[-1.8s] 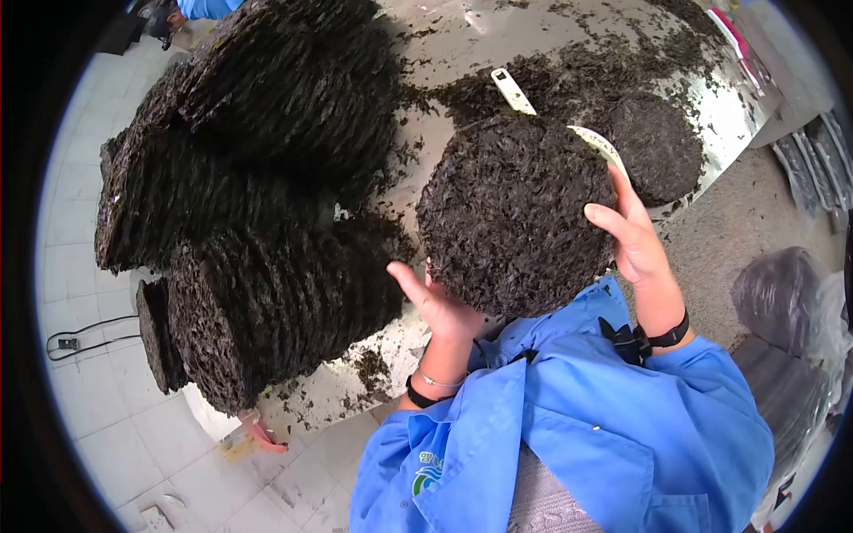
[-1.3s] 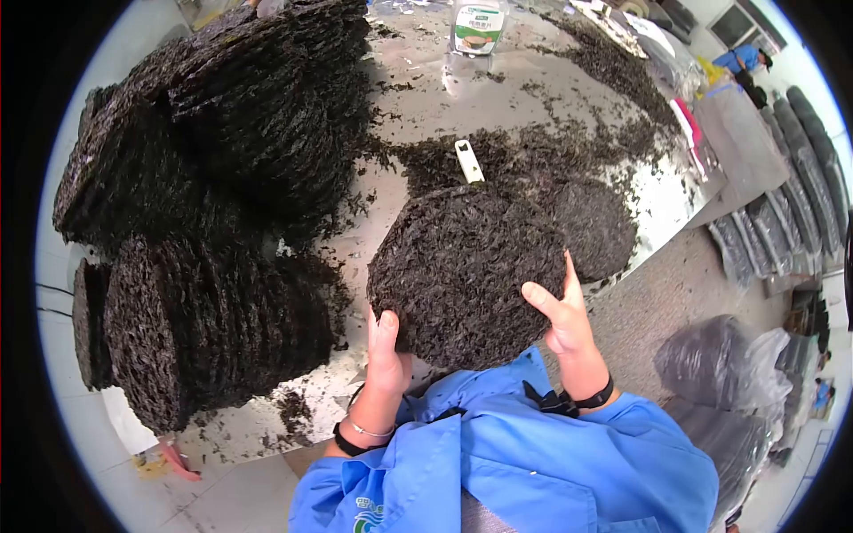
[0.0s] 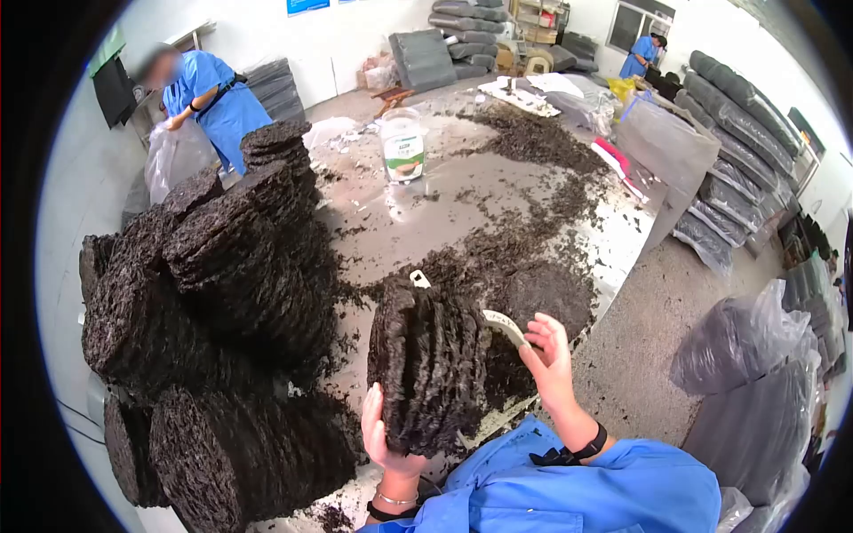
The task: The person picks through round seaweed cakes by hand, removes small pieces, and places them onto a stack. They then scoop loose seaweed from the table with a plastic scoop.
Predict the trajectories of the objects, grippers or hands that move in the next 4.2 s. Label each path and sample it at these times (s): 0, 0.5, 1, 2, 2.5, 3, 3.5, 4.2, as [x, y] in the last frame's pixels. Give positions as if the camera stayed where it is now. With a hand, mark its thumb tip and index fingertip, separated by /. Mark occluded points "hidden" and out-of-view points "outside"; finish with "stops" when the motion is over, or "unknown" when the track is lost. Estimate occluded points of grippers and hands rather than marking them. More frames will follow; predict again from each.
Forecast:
short stack of round seaweed cakes: [424, 366] [417, 367] [415, 357] [398, 356] [395, 358] hidden hidden [370, 369]
round dark seaweed cake: [546, 301] [546, 301] [546, 301] [546, 301] [546, 301] [546, 301] [551, 289] [558, 270]
left hand: [426, 421]/[377, 412] [376, 418]/[375, 379] [414, 413]/[370, 400] [425, 417]/[356, 414] [421, 416]/[352, 416] unknown
right hand: [522, 349]/[541, 315] [524, 339]/[544, 310] [548, 323]/[576, 295] [550, 321]/[594, 290] [548, 324]/[590, 292] unknown

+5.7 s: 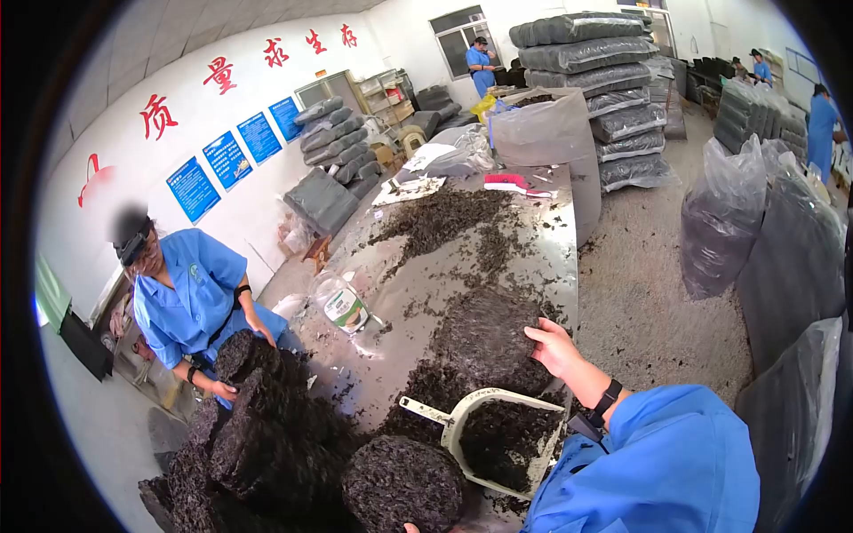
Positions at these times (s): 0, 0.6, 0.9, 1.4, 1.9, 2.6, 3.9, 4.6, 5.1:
short stack of round seaweed cakes: [404, 486] [409, 489] [422, 483] hidden hidden [458, 488] hidden [477, 481] [467, 487]
round dark seaweed cake: [490, 340] [464, 342] [445, 365] [421, 479] [429, 479] [409, 482] hidden [420, 471] [421, 474]
left hand: [407, 526]/[417, 504] [409, 529]/[407, 511] [418, 522]/[414, 507] [425, 523]/[415, 510] [427, 521]/[418, 511] [411, 518]/[421, 498] unknown
right hand: [526, 328]/[525, 321] [509, 343]/[504, 327] [493, 371]/[486, 350] [458, 466]/[436, 424] [469, 492]/[466, 488] [506, 433]/[510, 426] unknown

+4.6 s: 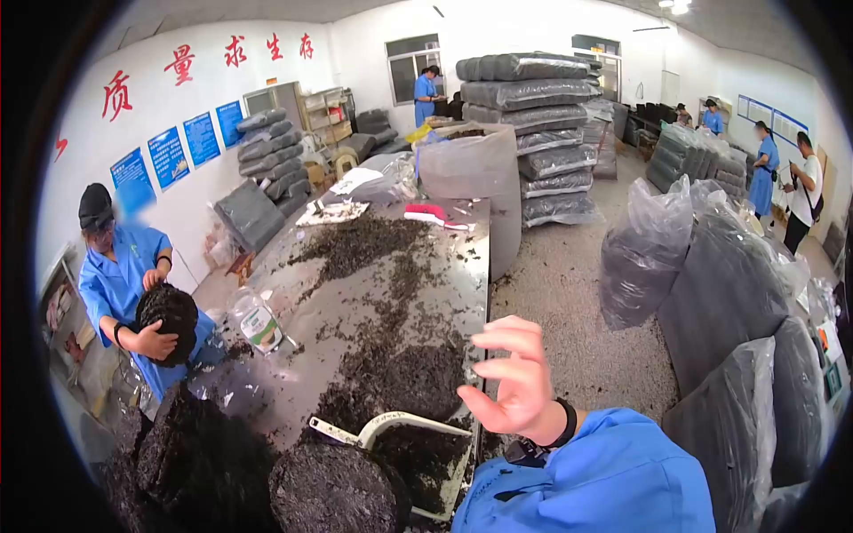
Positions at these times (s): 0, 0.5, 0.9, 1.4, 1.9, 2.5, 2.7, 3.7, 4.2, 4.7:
short stack of round seaweed cakes: [386, 500] [388, 502] hidden hidden hidden hidden hidden [348, 523] [345, 521] [343, 529]
round dark seaweed cake: [333, 490] [339, 493] [355, 495] [366, 475] [365, 460] [374, 472] [363, 472] [326, 512] [323, 513] [328, 518]
left hand: outside/[328, 515] outside/[324, 525] outside [353, 515]/[321, 518] [336, 512]/[316, 512] [343, 516]/[331, 507] [339, 520]/[329, 508] [325, 532]/[327, 532] outside outside
right hand: [460, 386]/[480, 367] [378, 471]/[361, 442] [370, 487]/[355, 445] [363, 469]/[359, 437] [377, 437]/[376, 414] [403, 472]/[388, 475] [393, 461]/[380, 465] [431, 384]/[452, 349] [431, 384]/[451, 346] [436, 367]/[453, 348]

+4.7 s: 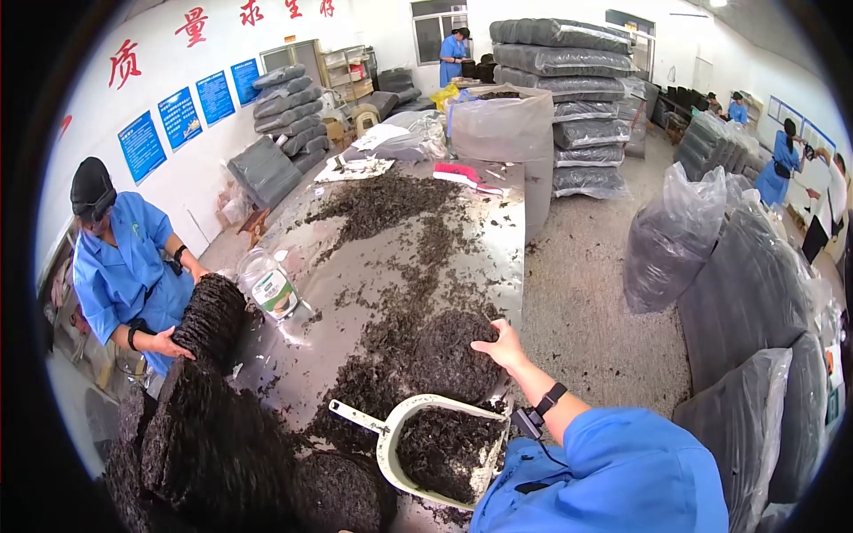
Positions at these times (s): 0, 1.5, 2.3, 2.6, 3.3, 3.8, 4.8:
round dark seaweed cake: [457, 352] [456, 334] [350, 462] [345, 467] [361, 478] [342, 484] [325, 504]
left hand: [339, 532]/outside [336, 514]/[310, 506] [365, 501]/[347, 476] [354, 512]/[336, 495] [377, 519]/[373, 502] [353, 530]/[341, 515] outside
right hand: [472, 345]/[489, 325] [494, 312]/[493, 302] [405, 496]/[384, 496] [461, 313]/[478, 235] [371, 505]/[364, 500] [469, 461]/[464, 458] [467, 361]/[491, 327]

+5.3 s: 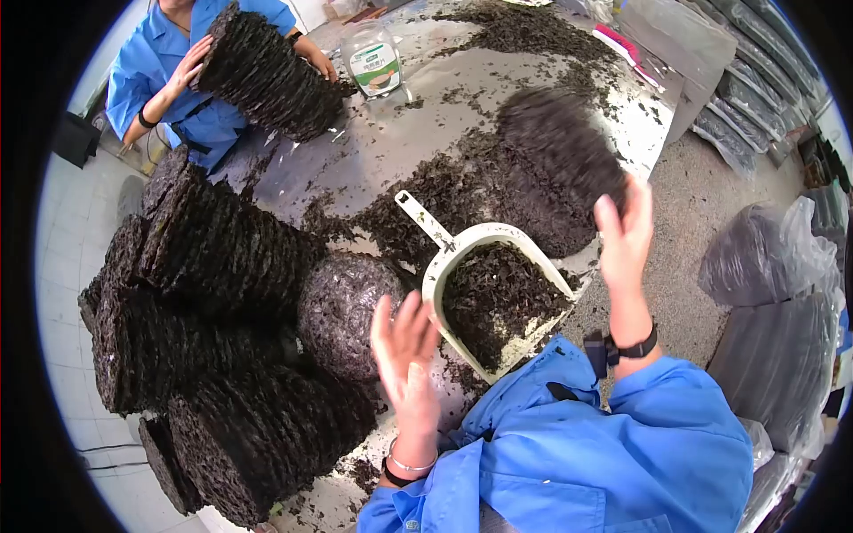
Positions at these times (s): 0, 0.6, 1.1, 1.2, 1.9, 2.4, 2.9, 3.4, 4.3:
round dark seaweed cake: [560, 153] [426, 279] [410, 286] [413, 289] [391, 291] [389, 289] [389, 292] [380, 284] [381, 283]
left hand: [414, 359]/[386, 299] [396, 344]/[389, 318] [394, 345]/[392, 316] [397, 351]/[391, 322] [383, 358]/[375, 324] [368, 358]/[366, 327] [366, 357]/[371, 324] [390, 334]/[400, 306] [390, 334]/[396, 307]
right hand: [595, 199]/[617, 170] [577, 211]/[599, 188] [469, 304]/[470, 294] [471, 310]/[474, 301] [466, 313]/[471, 304] [503, 302]/[497, 292] [468, 302]/[476, 301] [470, 311]/[469, 284] [508, 328]/[511, 324]

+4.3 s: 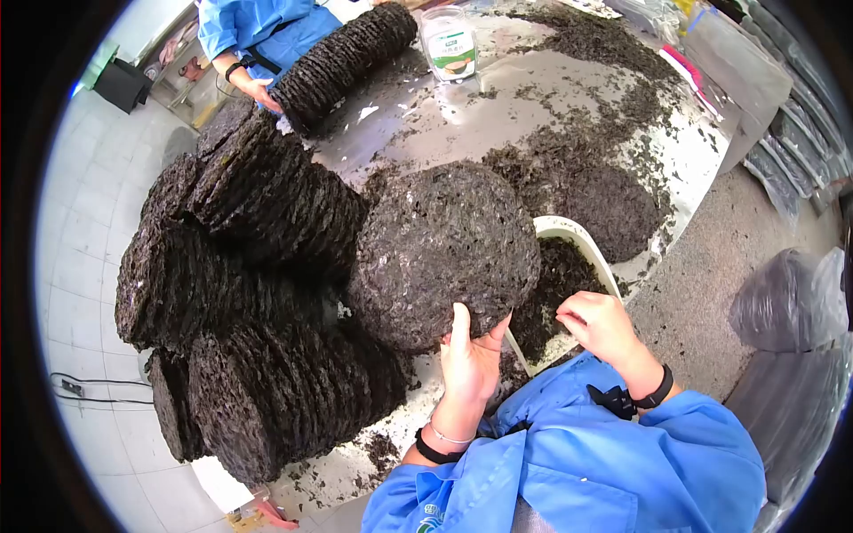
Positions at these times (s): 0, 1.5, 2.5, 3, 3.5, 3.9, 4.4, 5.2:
round dark seaweed cake: [446, 256] [406, 289] [406, 276] stops
left hand: [455, 304]/[462, 279] [387, 327]/[368, 310] [482, 381]/[480, 344] unknown
right hand: [562, 319]/[566, 316] [570, 293]/[566, 267] [581, 324]/[550, 296] unknown

